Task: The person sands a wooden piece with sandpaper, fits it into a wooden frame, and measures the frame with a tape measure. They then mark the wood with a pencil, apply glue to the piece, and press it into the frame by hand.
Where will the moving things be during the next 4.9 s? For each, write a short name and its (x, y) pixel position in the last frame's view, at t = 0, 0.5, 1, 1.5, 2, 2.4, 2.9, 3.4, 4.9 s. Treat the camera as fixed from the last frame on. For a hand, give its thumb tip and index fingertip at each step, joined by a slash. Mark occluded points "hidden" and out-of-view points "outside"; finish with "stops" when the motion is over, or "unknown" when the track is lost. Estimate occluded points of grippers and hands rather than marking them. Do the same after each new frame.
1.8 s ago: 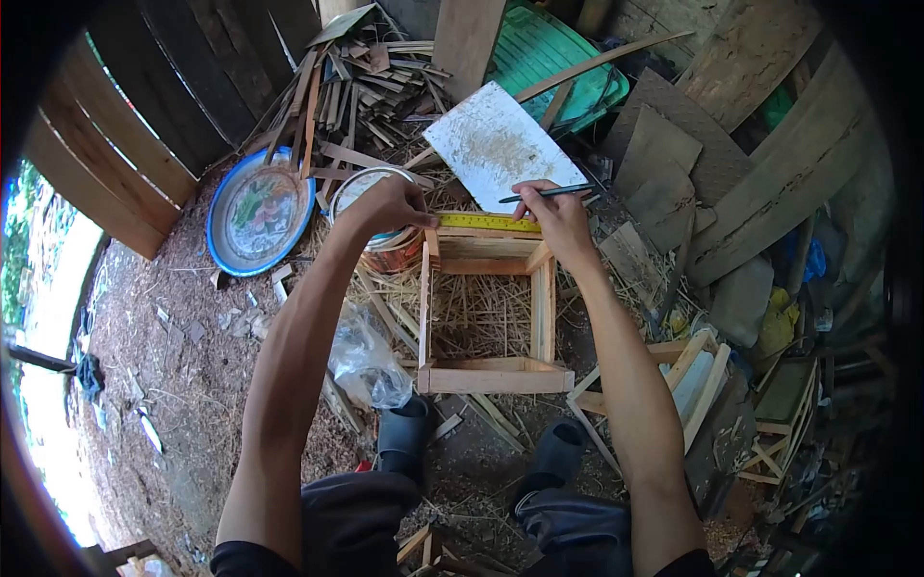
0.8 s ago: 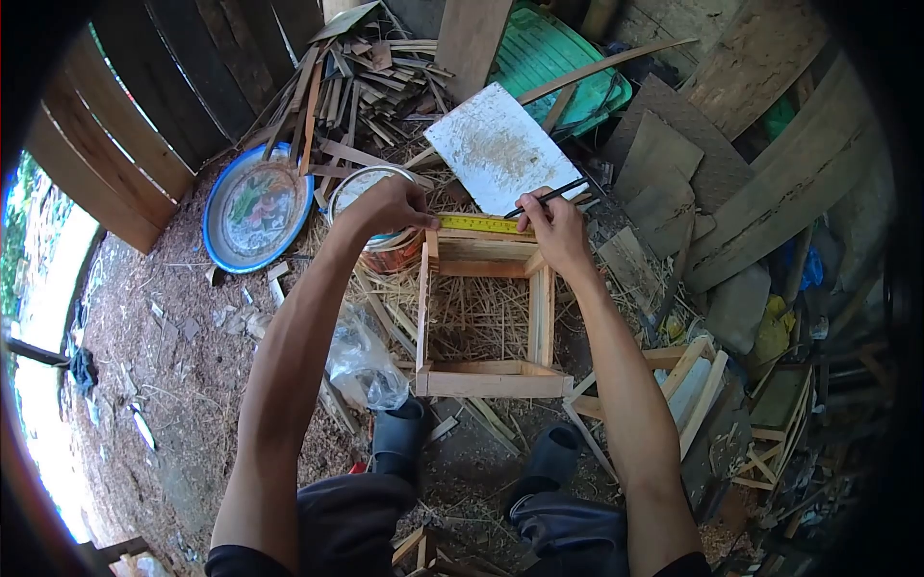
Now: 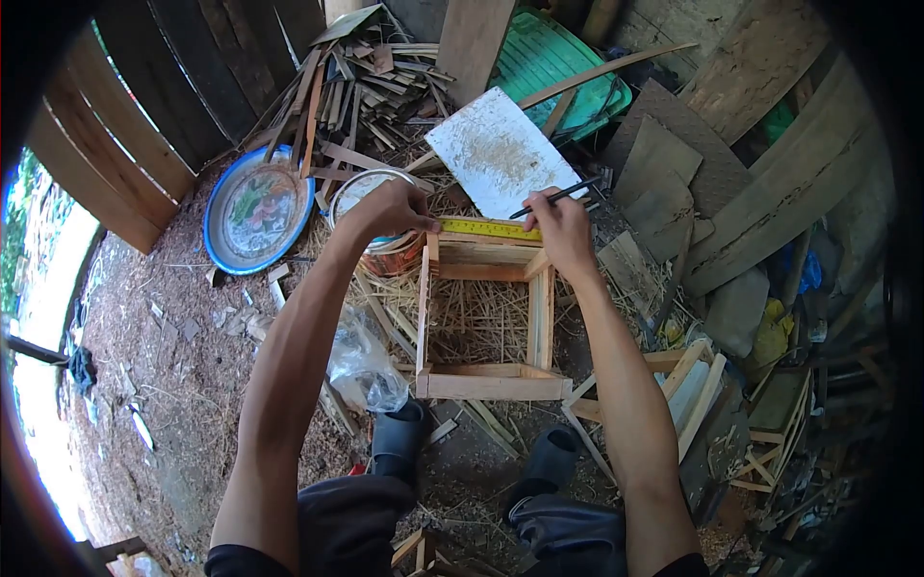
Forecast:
slatted wooden frame: (488, 316) (488, 316) (488, 316) (488, 316) (488, 316) (488, 316) (488, 316) (495, 310) (513, 343)
pink tape measure: (419, 222) (390, 214) (627, 432) (714, 470) (721, 447) (716, 443) (724, 449) stops
dark pencil: (554, 198) (702, 225) (751, 470) (753, 450) (741, 456) (738, 447) hidden hidden hidden
pale wooden strip: hidden hidden (706, 425) (706, 425) (710, 426) (687, 422) (653, 377) (600, 301) (571, 327)
left hand: (436, 230)/(415, 223) (418, 225)/(392, 208) (731, 373)/(678, 386) (752, 469)/(743, 461) (726, 436)/(729, 412) (697, 433)/(683, 406) (667, 387)/(646, 382) (503, 394)/(473, 358) (452, 312)/(449, 299)
right hand: (535, 193)/(529, 206) (649, 209)/(636, 211) (750, 467)/(752, 432) (744, 459)/(722, 469) (727, 460)/(719, 477) (729, 462)/(727, 460) (688, 448)/(672, 429) (600, 358)/(616, 334) (594, 367)/(595, 347)

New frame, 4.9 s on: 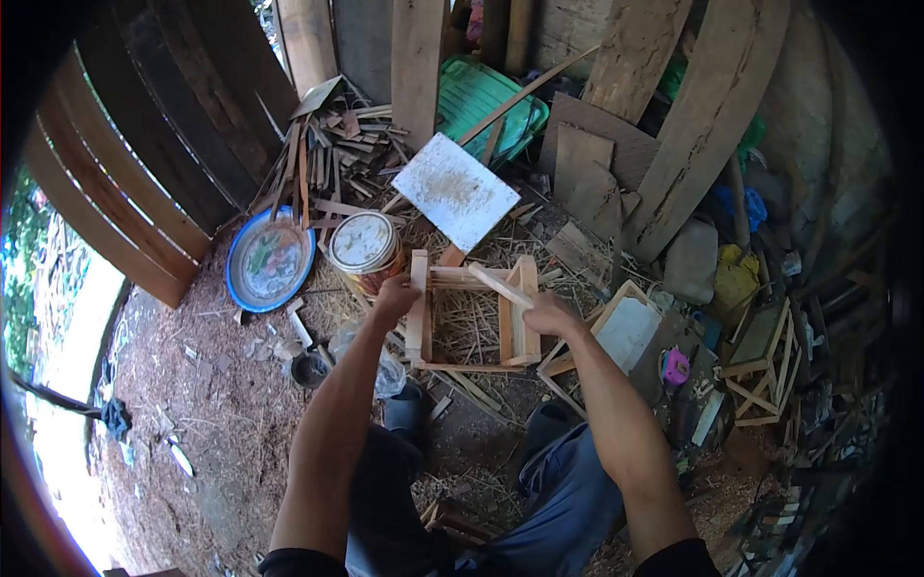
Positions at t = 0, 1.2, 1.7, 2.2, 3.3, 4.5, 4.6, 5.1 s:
pale wooden strip: (504, 288) (466, 297) (469, 297) (469, 294) (469, 299) (467, 299) (466, 298) (464, 290)
left hand: (417, 292)/(416, 286) (402, 295)/(399, 293) (401, 294)/(401, 294) (402, 294)/(403, 293) (405, 298)/(403, 297) stops
right hand: (525, 312)/(529, 301) (531, 294)/(532, 289) (538, 296)/(534, 291) (538, 292)/(532, 286) (527, 295)/(530, 302) (528, 299)/(533, 292) (527, 301)/(530, 290) (528, 285)/(532, 295)

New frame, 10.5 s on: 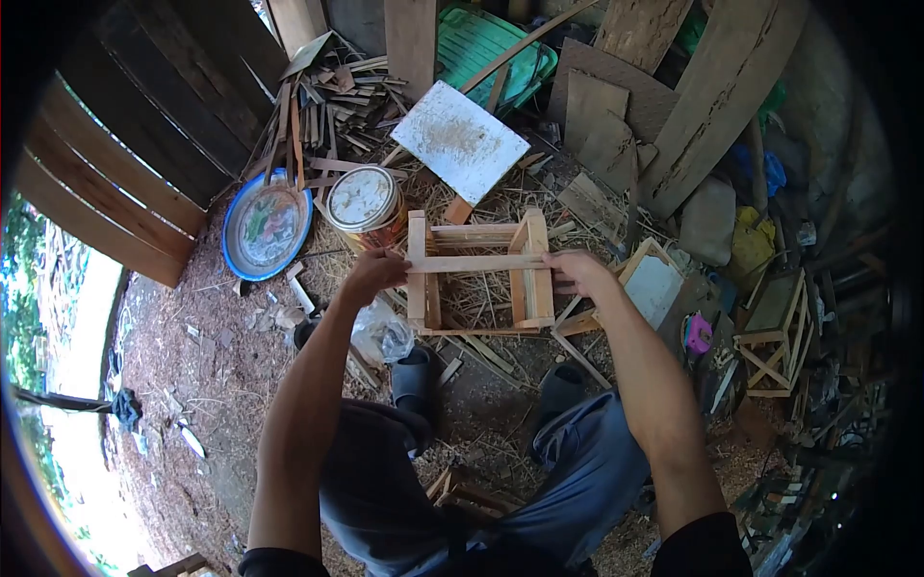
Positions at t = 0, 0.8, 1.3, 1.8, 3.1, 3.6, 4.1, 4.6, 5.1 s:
slatted wooden frame: (478, 276) (462, 276) (470, 281) (475, 277) (488, 302) (489, 304) (483, 275) (479, 286) (478, 283)
pale wooden strip: (478, 263) (461, 272) (471, 270) (478, 221) (484, 216) (486, 222) (488, 252) (479, 273) (477, 270)
left hand: (406, 261)/(405, 263) (390, 261)/(393, 249) (401, 264)/(400, 259) (401, 214)/(404, 222) (402, 210)/(394, 220) (406, 215)/(399, 223) (417, 256)/(420, 253) (426, 262)/(420, 274) (431, 258)/(407, 249)
right hand: (544, 257)/(546, 261) (529, 275)/(532, 271) (536, 273)/(536, 272) (552, 219)/(548, 230) (561, 206)/(562, 227) (560, 211)/(559, 227) (551, 253)/(548, 259) (531, 273)/(535, 272) (531, 274)/(549, 262)

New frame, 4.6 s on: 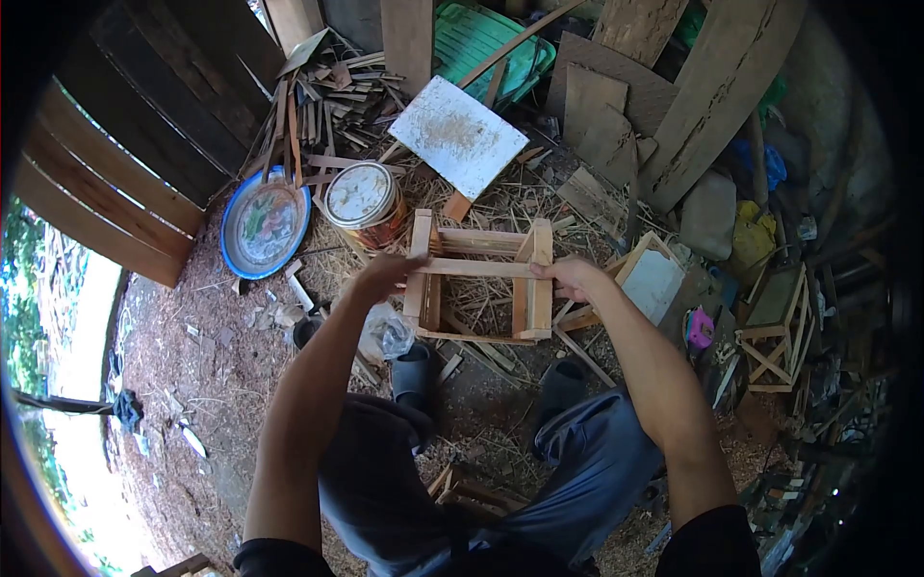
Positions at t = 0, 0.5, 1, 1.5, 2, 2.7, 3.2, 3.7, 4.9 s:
pink tape measure: (700, 327) (700, 327) (700, 327) (700, 327) (700, 327) (706, 338) (706, 321) (717, 335) (717, 454)
pale wooden strip: (478, 268) (477, 266) (492, 245) (528, 231) (687, 282) (709, 324) (704, 292) (720, 310) (716, 436)
dark sandpaper sheet: hidden hidden hidden hidden (672, 353) (672, 353) (673, 349) (682, 355) (680, 469)
left hand: (425, 258)/(419, 270) (429, 254)/(406, 245) (448, 253)/(452, 240) (494, 243)/(490, 220) (677, 308)/(674, 286) (709, 360)/(714, 320) (711, 343)/(709, 301) (720, 354)/(718, 316) (714, 467)/(725, 445)
right hand: (531, 267)/(535, 267) (530, 269)/(549, 256) (557, 250)/(553, 243) (597, 230)/(591, 234) (709, 335)/(723, 333) (745, 372)/(739, 366) (726, 361)/(728, 355) (715, 364)/(715, 368) (729, 467)/(722, 469)

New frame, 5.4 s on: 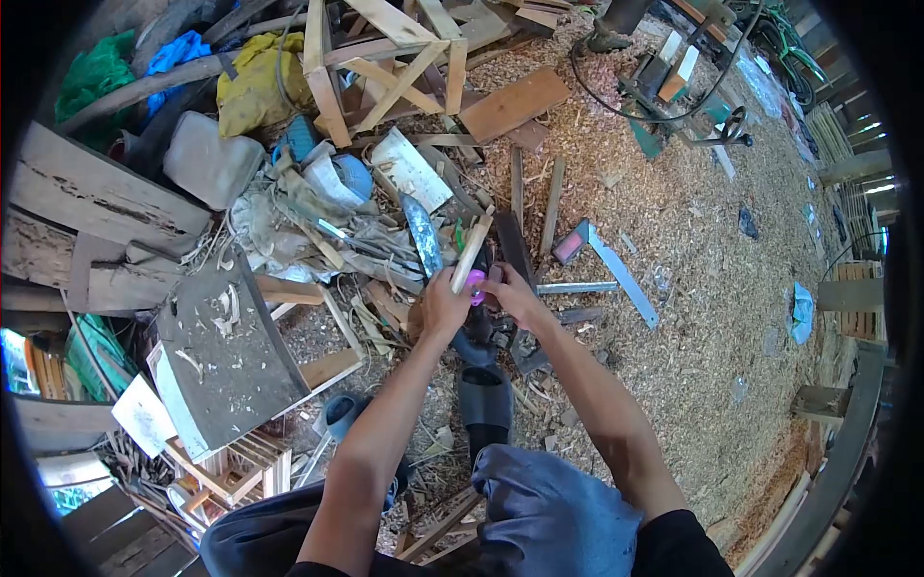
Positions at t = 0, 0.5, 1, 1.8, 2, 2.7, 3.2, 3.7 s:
slatted wooden frame: (231, 473) (231, 473) (231, 473) (231, 473) (231, 473) (236, 478) (208, 466) (199, 481)
left hand: (468, 285)/(457, 272) (452, 287)/(443, 274) (454, 306)/(430, 283) (152, 487)/(128, 467) (146, 474)/(134, 463) (220, 540)/(230, 538) (201, 533)/(199, 525) (172, 510)/(167, 504)
right hand: (478, 283)/(488, 270) (475, 286)/(499, 249) (470, 271)/(489, 233) (118, 437)/(105, 377) (133, 496)/(117, 452) (212, 504)/(213, 479) (186, 492)/(180, 471) (196, 536)/(192, 520)

